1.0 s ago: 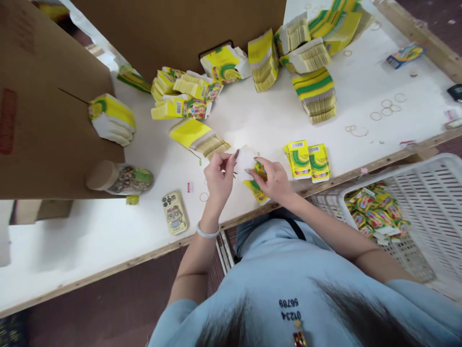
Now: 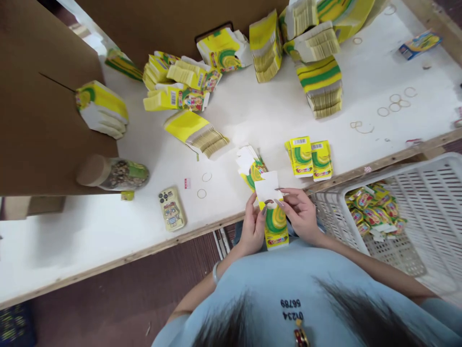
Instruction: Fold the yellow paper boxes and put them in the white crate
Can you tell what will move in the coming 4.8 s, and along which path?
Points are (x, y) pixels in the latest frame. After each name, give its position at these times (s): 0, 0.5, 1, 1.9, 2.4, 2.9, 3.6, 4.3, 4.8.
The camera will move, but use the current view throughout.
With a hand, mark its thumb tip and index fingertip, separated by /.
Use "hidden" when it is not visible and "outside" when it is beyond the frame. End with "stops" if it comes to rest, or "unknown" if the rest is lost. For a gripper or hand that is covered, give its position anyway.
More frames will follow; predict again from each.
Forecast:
yellow paper box: (274, 218) (278, 217) (276, 218) (280, 227) (298, 220) hidden hidden hidden hidden
bunch of folded yellow boxes: (312, 160) (312, 160) (312, 160) (312, 160) (312, 160) (309, 157) (446, 214) hidden hidden
left hand: (264, 211)/(257, 189) (273, 217)/(269, 201) (272, 219)/(261, 194) (271, 217)/(275, 204) (279, 212)/(278, 190) (300, 150)/(286, 135) (403, 207)/(400, 181) (330, 205)/(340, 204) unknown
right hand: (277, 204)/(278, 194) (288, 201)/(290, 192) (283, 207)/(286, 197) (279, 227)/(270, 208) (309, 202)/(300, 186) (331, 154)/(339, 145) unknown

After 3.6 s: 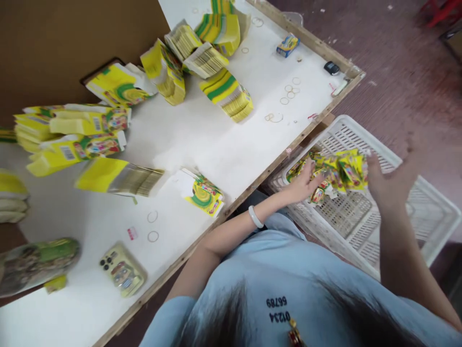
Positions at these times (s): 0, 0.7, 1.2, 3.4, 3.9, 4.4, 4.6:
yellow paper box: hidden hidden hidden (231, 229) (235, 244) (239, 238) (238, 238)
left hand: (318, 176)/(312, 157) (280, 195)/(287, 189) unknown

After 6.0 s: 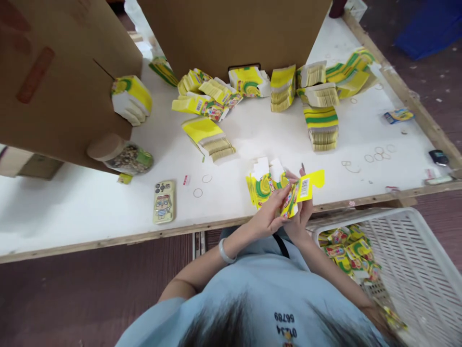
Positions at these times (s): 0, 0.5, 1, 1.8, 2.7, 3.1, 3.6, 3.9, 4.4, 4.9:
yellow paper box: (297, 193) (273, 219) (277, 244) (278, 243) hidden hidden hidden hidden hidden hidden
yellow paper box: (261, 187) (261, 187) (261, 187) (261, 187) (263, 186) (268, 178) (270, 199) (275, 195) (275, 198) (270, 216)
left hand: (285, 224)/(288, 184) (264, 215)/(262, 195) (267, 227)/(275, 211) (271, 226)/(277, 221) (267, 158)/(264, 157) (264, 143)/(255, 149) unknown

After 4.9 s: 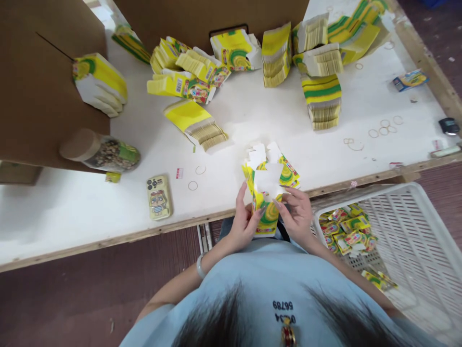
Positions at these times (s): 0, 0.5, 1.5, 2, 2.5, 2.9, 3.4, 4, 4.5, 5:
yellow paper box: (268, 207) (274, 230) (360, 227) hidden hidden hidden hidden hidden hidden hidden
yellow paper box: (253, 170) (253, 170) (260, 175) (263, 171) (287, 182) (267, 198) (275, 213) (277, 232) (278, 227) (360, 234)
left hand: (263, 211)/(253, 184) (262, 218)/(267, 197) (265, 153)/(260, 141) (255, 150)/(263, 145) (281, 215)/(284, 175) (267, 201)/(274, 191) (266, 215)/(264, 192) (265, 217)/(272, 199) (270, 215)/(277, 201) (261, 150)/(256, 145)
right hand: (276, 203)/(276, 191) (281, 222)/(274, 211) (359, 214)/(360, 201) (257, 174)/(267, 154) (280, 184)/(265, 169) (277, 183)/(268, 184) unknown

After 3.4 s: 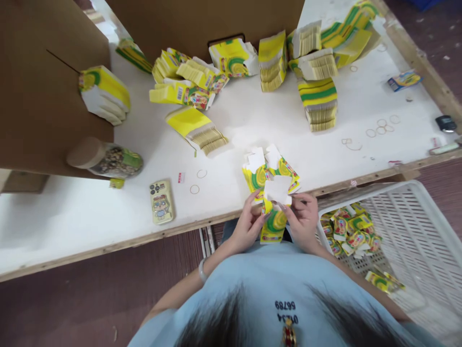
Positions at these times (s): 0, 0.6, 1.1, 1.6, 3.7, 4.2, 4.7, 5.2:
yellow paper box: (275, 214) (278, 232) (278, 227) (361, 233) hidden hidden hidden hidden
yellow paper box: (256, 173) (256, 173) (256, 173) (259, 176) (273, 197) (272, 224) (274, 226) (317, 218)
left hand: (267, 216)/(265, 193) (266, 218)/(272, 200) (271, 216)/(278, 202) (261, 152)/(255, 147) (268, 201)/(259, 180) (262, 216)/(267, 200) (266, 214)/(272, 202) (263, 173)/(261, 160)

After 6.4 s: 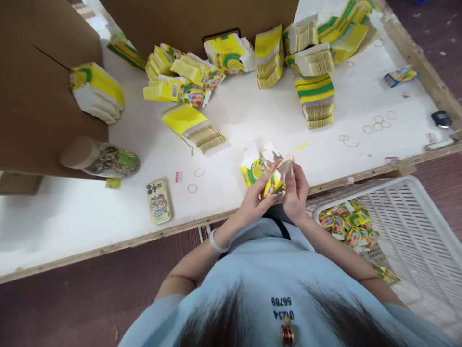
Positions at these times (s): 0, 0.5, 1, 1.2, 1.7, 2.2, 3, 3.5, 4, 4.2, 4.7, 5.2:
yellow paper box: (277, 176) (272, 213) (270, 226) (270, 224) (312, 215) hidden hidden hidden hidden hidden hidden hidden
yellow paper box: (254, 172) (254, 172) (254, 172) (254, 172) (257, 174) (263, 159) (277, 176) (272, 196) (270, 224) (272, 228) (269, 225) (359, 226)
right hand: (287, 173)/(275, 164) (282, 199)/(275, 199) (272, 232)/(268, 211) (270, 223)/(265, 203) (318, 204)/(308, 197) (280, 173)/(289, 150) unknown

